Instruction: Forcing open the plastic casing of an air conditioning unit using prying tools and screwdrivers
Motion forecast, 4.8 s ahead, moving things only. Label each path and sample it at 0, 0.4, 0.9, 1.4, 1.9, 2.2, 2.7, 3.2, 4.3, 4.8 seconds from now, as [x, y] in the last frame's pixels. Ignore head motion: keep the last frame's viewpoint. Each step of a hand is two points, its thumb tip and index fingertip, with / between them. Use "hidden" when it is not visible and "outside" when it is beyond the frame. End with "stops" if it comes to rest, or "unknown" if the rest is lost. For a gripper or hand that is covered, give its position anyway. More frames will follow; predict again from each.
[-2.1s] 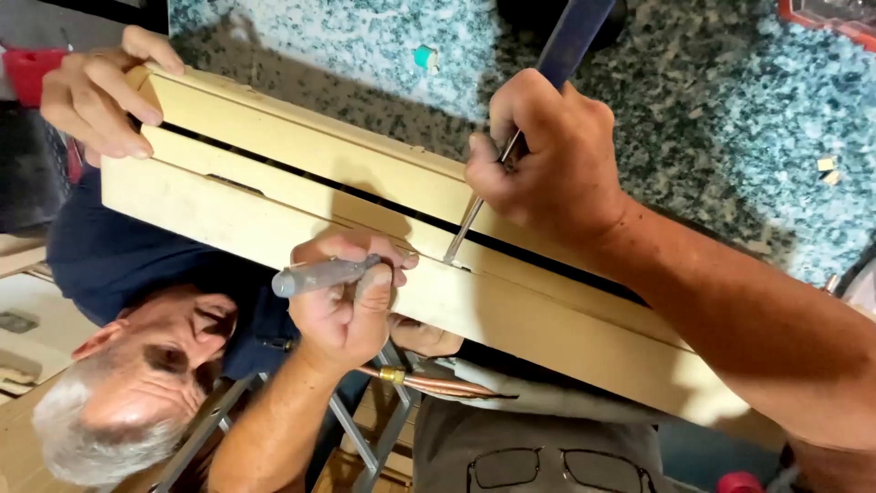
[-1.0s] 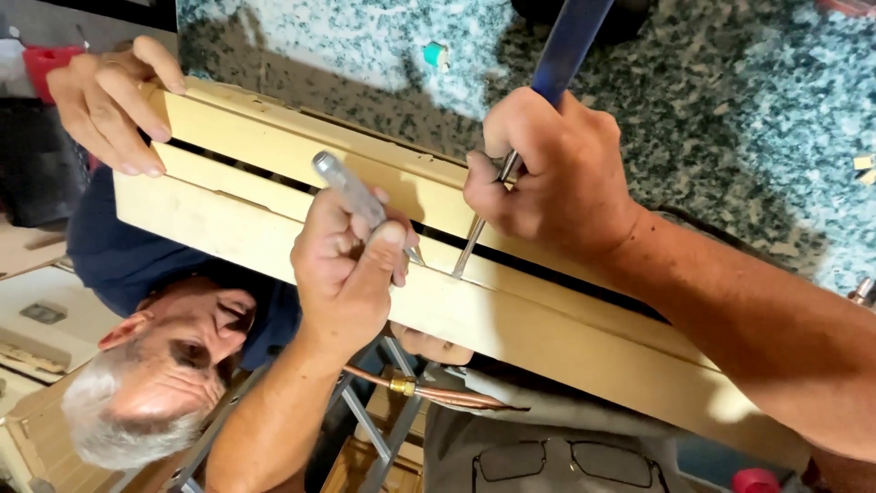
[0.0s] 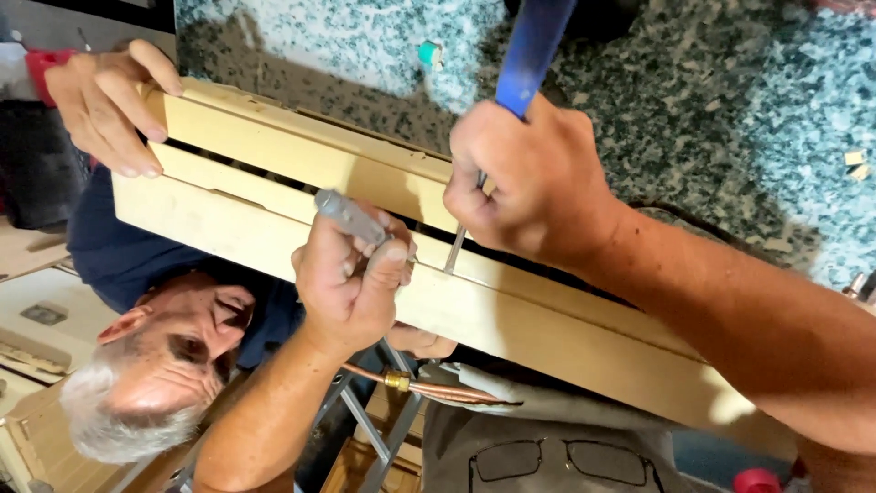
blue-handled flat screwdriver: [509, 112] [507, 118] [504, 109] [505, 101] [504, 89] [503, 83] [503, 86] [508, 80] [505, 77] [501, 84]
small clear-handled tester screwdriver: [364, 226] [365, 301] [443, 246] [447, 217] [466, 197] [477, 200] [494, 197] [472, 189] [468, 205] [452, 247]
left hand: [393, 243]/[383, 240] [412, 306]/[411, 282] [470, 260]/[455, 263] [458, 251]/[445, 206] [477, 230]/[455, 238] [487, 234]/[466, 239] [492, 230]/[469, 243] [481, 221]/[476, 181] [483, 230]/[458, 146] [469, 264]/[437, 202]
right hand: [487, 159]/[484, 171] [490, 165]/[480, 168] [501, 165]/[477, 167] [497, 157]/[479, 158] [477, 144]/[482, 149] [439, 140]/[484, 141] [488, 104]/[472, 148] [493, 77]/[476, 142] [486, 95]/[470, 143] [473, 114]/[482, 140]

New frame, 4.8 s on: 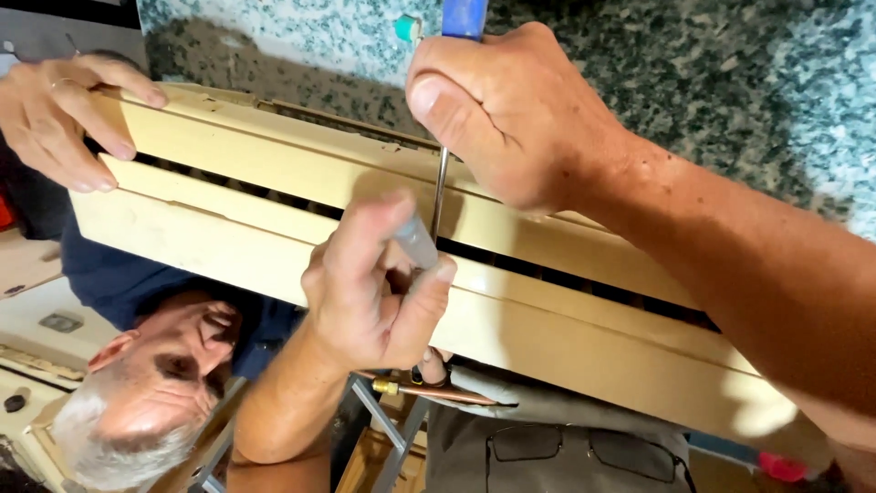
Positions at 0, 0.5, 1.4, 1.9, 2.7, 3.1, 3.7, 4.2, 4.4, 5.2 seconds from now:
blue-handled flat screwdriver: [458, 49] [459, 43] [457, 50] [456, 54] [454, 66] [458, 62] [400, 71] [436, 61] [433, 65] [562, 108]
small clear-handled tester screwdriver: [418, 246] [394, 302] [433, 219] [453, 210] [437, 315] [382, 278] [398, 288] [406, 306] [402, 308] [380, 311]
left hand: [441, 264]/[394, 197] [424, 302]/[371, 299] [454, 247]/[421, 167] [468, 238]/[452, 153] [434, 321]/[436, 322] [417, 297]/[333, 264] [426, 297]/[360, 277] [434, 302]/[369, 301] [433, 304]/[376, 306] [423, 308]/[337, 307]
right hand: [426, 89]/[444, 119] [421, 76]/[437, 113] [422, 96]/[439, 115] [416, 127]/[442, 115] [437, 133]/[435, 119] [449, 134]/[440, 121] [403, 122]/[403, 155] [436, 119]/[439, 108] [430, 123]/[436, 118] [482, 164]/[525, 171]

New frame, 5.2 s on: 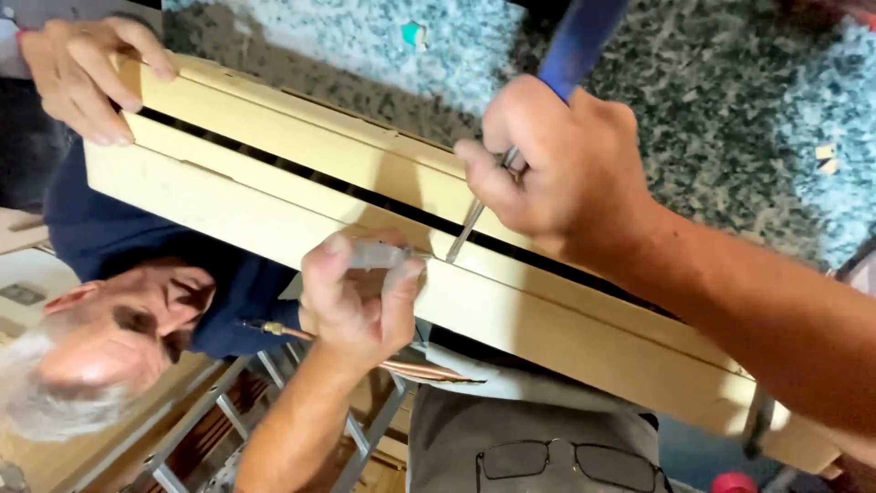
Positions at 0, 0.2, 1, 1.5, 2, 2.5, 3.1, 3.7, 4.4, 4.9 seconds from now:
blue-handled flat screwdriver: [547, 101] [572, 145] [568, 114] [554, 114] [560, 111] [548, 115] [521, 105] [492, 125] [548, 105] [623, 153]
small clear-handled tester screwdriver: [378, 255] [377, 249] [376, 241] [377, 242] [381, 235] [382, 240] [373, 235] [377, 232] [384, 221] [385, 214]
left hand: [414, 263]/[344, 239] [418, 257]/[346, 231] [414, 250]/[340, 214] [412, 253]/[334, 217] [417, 250]/[339, 203] [414, 251]/[342, 209] [403, 245]/[338, 198] [396, 222]/[338, 181] [398, 243]/[360, 180] [396, 217]/[360, 185]
right hand: [477, 145]/[513, 153] [449, 177]/[510, 194] [487, 145]/[539, 171] [479, 154]/[524, 169] [490, 140]/[536, 150] [484, 147]/[530, 152] [502, 88]/[558, 9] [565, 17]/[479, 124] [617, 39]/[526, 147] [704, 102]/[635, 197]

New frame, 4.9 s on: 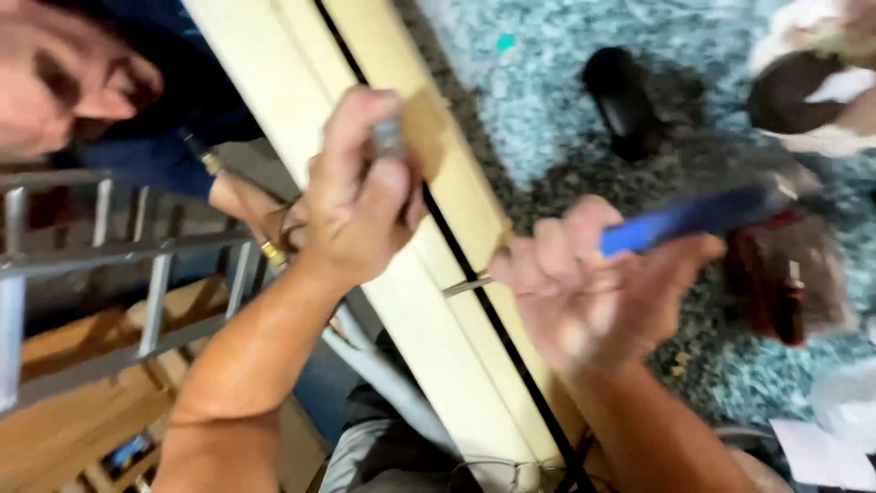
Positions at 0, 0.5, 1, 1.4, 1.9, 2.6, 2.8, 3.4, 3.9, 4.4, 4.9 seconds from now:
blue-handled flat screwdriver: [619, 241] [641, 346] [669, 399] [681, 450] outside [684, 479] [619, 359] [612, 291] [616, 294] [593, 234] [619, 284]
small clear-handled tester screwdriver: [389, 144] [402, 159] [412, 165] [400, 157] [399, 154] [398, 151] [407, 145] [409, 137] [428, 136] [424, 135] [419, 123]
left hand: [395, 155]/[391, 102] [405, 184]/[407, 113] [408, 176]/[412, 126] [401, 181]/[402, 119] [385, 151]/[368, 139] [401, 170]/[402, 102] [410, 162]/[413, 96] [411, 156]/[412, 87] [434, 151]/[430, 83] [425, 153]/[429, 81] [419, 144]/[428, 72]
right hand: [702, 245]/[597, 280] [636, 307]/[608, 350] [672, 362]/[640, 402] [673, 427]/[650, 459] [709, 467]/outside outside [682, 325]/[669, 384] [613, 263]/[592, 296] [580, 237]/[577, 292] [590, 200]/[579, 247] [587, 250]/[572, 291]

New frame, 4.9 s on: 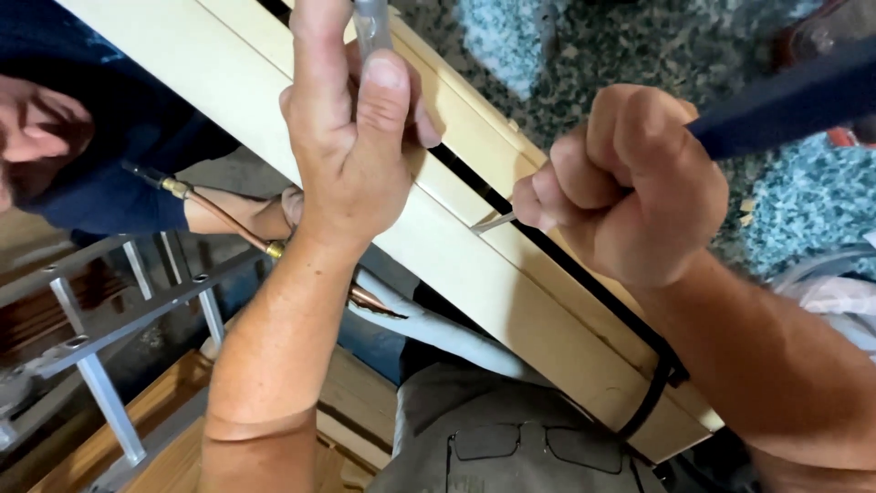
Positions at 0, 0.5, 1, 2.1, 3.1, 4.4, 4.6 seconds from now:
blue-handled flat screwdriver: [691, 140] [694, 211] [677, 255] [620, 360] [712, 139] [704, 307] [708, 287]
small clear-handled tester screwdriver: [374, 41] [372, 41] [355, 61] [349, 89] [350, 81] stops
left hand: [383, 67]/outside [380, 67]/outside [369, 94]/outside [370, 123]/[316, 17] [372, 114]/[315, 8] [369, 111]/[314, 10] [367, 100]/outside
right hand: [642, 110]/[627, 174] [660, 192]/[636, 242] [635, 244]/[617, 287] [561, 380]/[576, 362] [682, 103]/[661, 172] [657, 279]/[593, 277] [661, 255]/[598, 264]

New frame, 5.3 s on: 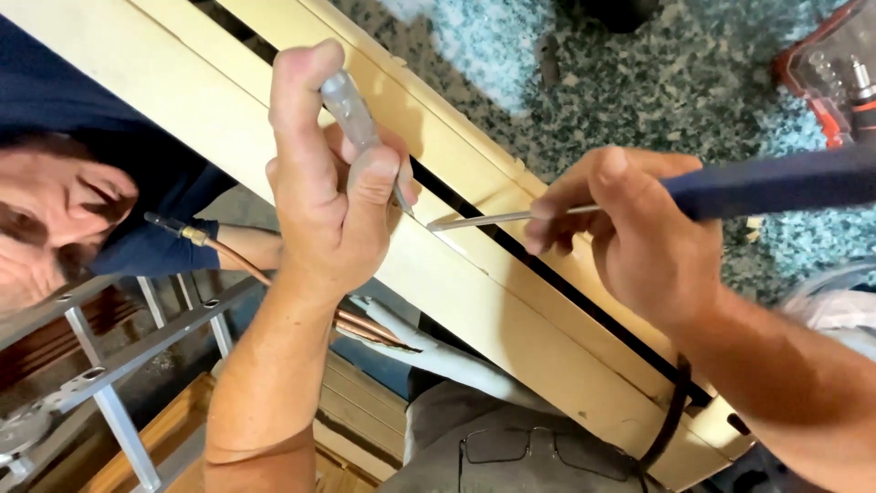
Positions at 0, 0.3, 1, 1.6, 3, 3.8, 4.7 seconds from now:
blue-handled flat screwdriver: [664, 196] [636, 97] [598, 71] [622, 194] [617, 105] [505, 64] [616, 123]
small clear-handled tester screwdriver: [359, 129] [373, 108] [386, 109] [388, 117] [390, 123] [391, 119] [393, 115]
left hand: [380, 154]/[324, 58] [397, 138]/[343, 25] [407, 142]/[363, 25] [406, 148]/[378, 37] [409, 159]/[378, 38] [412, 159]/[370, 31] [417, 151]/[379, 27]
right hand: [613, 161]/[549, 213] [541, 102]/[519, 169] [520, 103]/[499, 151] [527, 179]/[499, 228] [536, 127]/[514, 176] [435, 80]/[427, 134] [565, 68]/[568, 173]

